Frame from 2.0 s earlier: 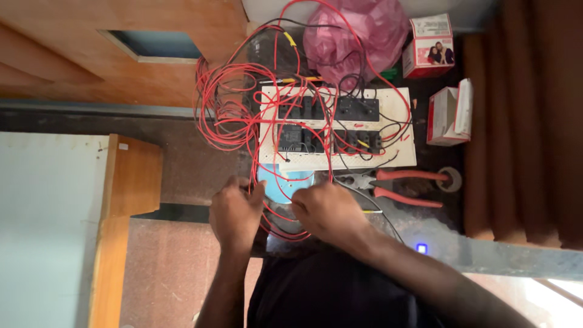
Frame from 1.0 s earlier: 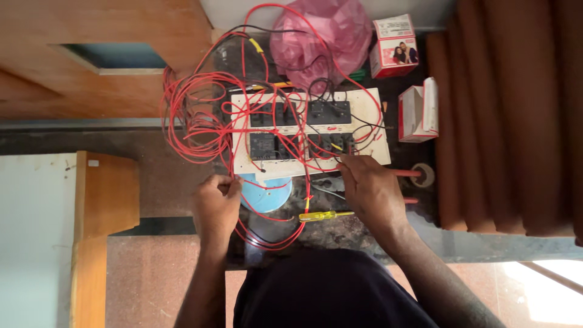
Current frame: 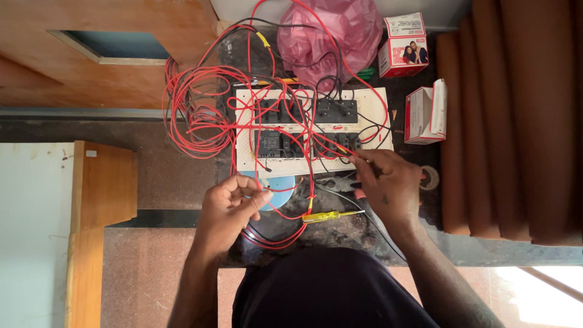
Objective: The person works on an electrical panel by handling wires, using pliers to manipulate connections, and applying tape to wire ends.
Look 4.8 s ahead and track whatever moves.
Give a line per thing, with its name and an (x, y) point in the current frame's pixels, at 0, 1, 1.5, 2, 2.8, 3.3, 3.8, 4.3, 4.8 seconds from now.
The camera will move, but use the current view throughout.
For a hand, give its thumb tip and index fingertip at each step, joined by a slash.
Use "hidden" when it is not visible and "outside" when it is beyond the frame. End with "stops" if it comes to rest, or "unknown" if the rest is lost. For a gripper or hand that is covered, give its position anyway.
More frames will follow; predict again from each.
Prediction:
left hand: (267, 195)/(262, 191) (293, 194)/(282, 182) (314, 175)/(301, 168) (328, 163)/(316, 158) (320, 154)/(306, 153) (328, 166)/(316, 159) (294, 210)/(304, 202) (235, 196)/(238, 192) (222, 189)/(226, 178)
right hand: (354, 160)/(357, 153) (357, 163)/(358, 155) (383, 155)/(390, 150) (388, 156)/(393, 152) (385, 159)/(392, 155) (371, 172)/(372, 165) (315, 223)/(310, 215) (280, 203)/(273, 195) (288, 210)/(287, 201)

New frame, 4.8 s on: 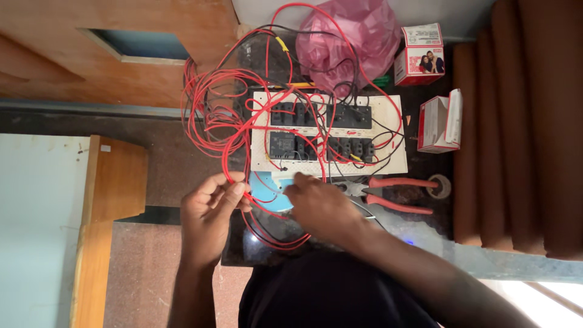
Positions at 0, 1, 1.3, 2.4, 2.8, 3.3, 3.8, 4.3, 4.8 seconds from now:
bundle of red wires: (244, 127) (262, 130) (260, 129) (260, 129) (261, 128) (260, 128) (259, 128) (258, 129) (252, 129)
left hand: (239, 187)/(243, 177) (326, 176)/(328, 168) (335, 169)/(335, 161) (331, 168)/(329, 158) (332, 166)/(330, 158) (332, 168)/(330, 160) (332, 169)/(330, 161) (314, 178)/(312, 168) (240, 183)/(249, 188)
right hand: (301, 212)/(301, 203) (415, 162)/(407, 153) (405, 170)/(398, 162) (397, 176)/(387, 158) (394, 177)/(387, 159) (389, 174)/(383, 159) (386, 170)/(381, 158) (381, 192)/(369, 184) (317, 235)/(308, 225)

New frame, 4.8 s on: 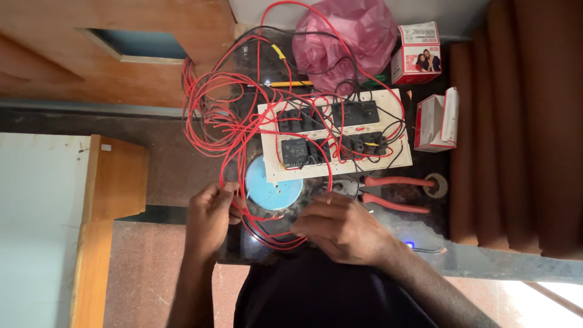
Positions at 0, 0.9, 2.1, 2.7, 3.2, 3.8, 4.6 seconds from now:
white electrical switch panel: (333, 134) (333, 134) (327, 138) (323, 143) (306, 146) stops
bundle of red wires: (242, 130) (232, 108) (228, 129) (228, 129) (228, 129) (228, 129) (214, 131)
left hand: (231, 185)/(240, 191) (198, 88)/(200, 58) (258, 169)/(258, 171) (261, 177)/(260, 183) (241, 173)/(239, 181) (242, 158)/(236, 180) (205, 184)/(205, 189)
right hand: (307, 236)/(297, 227) (348, 200)/(347, 189) (411, 165)/(417, 159) (392, 174)/(399, 168) (369, 181)/(379, 176) (367, 167)/(375, 165) (328, 185)/(334, 180)

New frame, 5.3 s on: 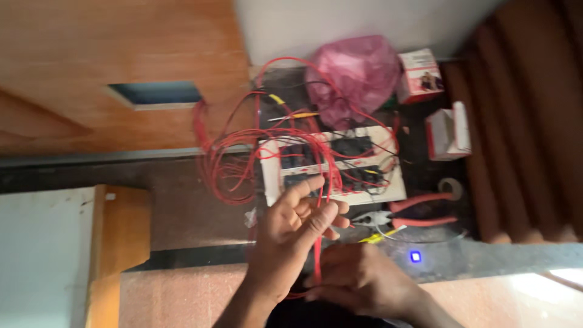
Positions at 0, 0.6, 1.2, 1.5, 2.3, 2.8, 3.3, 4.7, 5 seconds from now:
bundle of red wires: (269, 153) (308, 147) (302, 149) (299, 150) (299, 152) (293, 153) (293, 155) (284, 156) (285, 156)
roll of black electrical tape: (450, 190) (450, 190) (450, 190) (450, 186) (395, 195) (389, 202) (391, 212) (381, 211) (403, 215)
left hand: (326, 207)/(325, 179) (371, 227)/(374, 192) (382, 209)/(385, 207) (385, 211)/(388, 201) (397, 195)/(396, 181) (395, 198)/(388, 193) (402, 210)/(396, 193) (375, 200)/(370, 203) (388, 195)/(389, 191)
right hand: (315, 297)/(315, 286) (418, 219)/(406, 202) (435, 220)/(418, 204) (459, 200)/(450, 187) (415, 212)/(402, 201) (408, 220)/(392, 212) (403, 233)/(396, 218) (399, 225)/(391, 210) (431, 236)/(413, 229)

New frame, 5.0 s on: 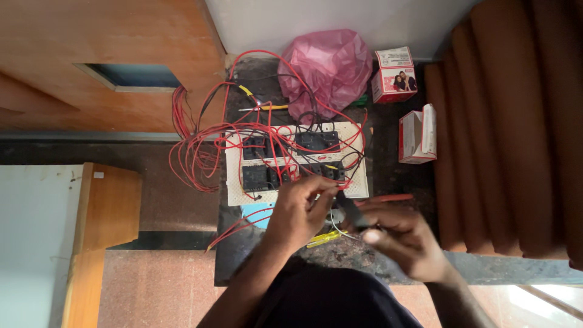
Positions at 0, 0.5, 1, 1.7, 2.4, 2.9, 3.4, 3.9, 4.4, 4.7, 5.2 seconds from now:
roll of black electrical tape: (352, 213) (345, 199) (352, 170) (360, 187) (350, 189) (344, 171) (351, 171) (358, 206) (342, 212) (348, 183) (342, 181)
left hand: (334, 191)/(336, 188) (333, 187)/(326, 183) (336, 196)/(339, 190) (329, 174)/(333, 167) (327, 163)/(326, 162) (335, 183)/(337, 179) (343, 195)/(341, 189) (337, 184)/(334, 180) (332, 192)/(330, 187) (331, 200)/(331, 196) (335, 198)/(337, 198)
right hand: (367, 236)/(353, 228) (365, 209)/(353, 188) (353, 200)/(367, 177) (374, 191)/(390, 191) (360, 208)/(380, 193) (350, 197)/(356, 179) (353, 193)/(355, 174) (379, 205)/(387, 200) (352, 229)/(361, 199) (351, 215)/(369, 162) (356, 205)/(358, 177)

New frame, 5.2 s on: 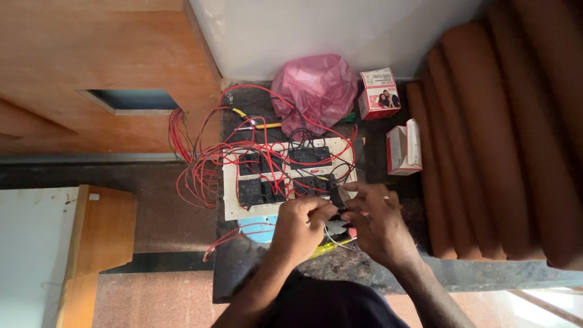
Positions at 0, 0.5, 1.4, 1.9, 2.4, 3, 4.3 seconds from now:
roll of black electrical tape: (335, 193) (344, 213) (334, 190) (342, 226) (345, 185) (323, 193) (374, 179)
left hand: (330, 209)/(331, 209) (315, 191)/(316, 191) (327, 210)/(323, 202) (332, 211)/(329, 207) (334, 210)/(335, 203) (320, 201)/(314, 188) (284, 196)/(287, 190)
right hand: (350, 216)/(351, 189) (360, 223)/(365, 211) (334, 208)/(343, 191) (351, 227)/(371, 224) (354, 195)/(355, 184) (328, 209)/(330, 191) (358, 192)/(378, 168)

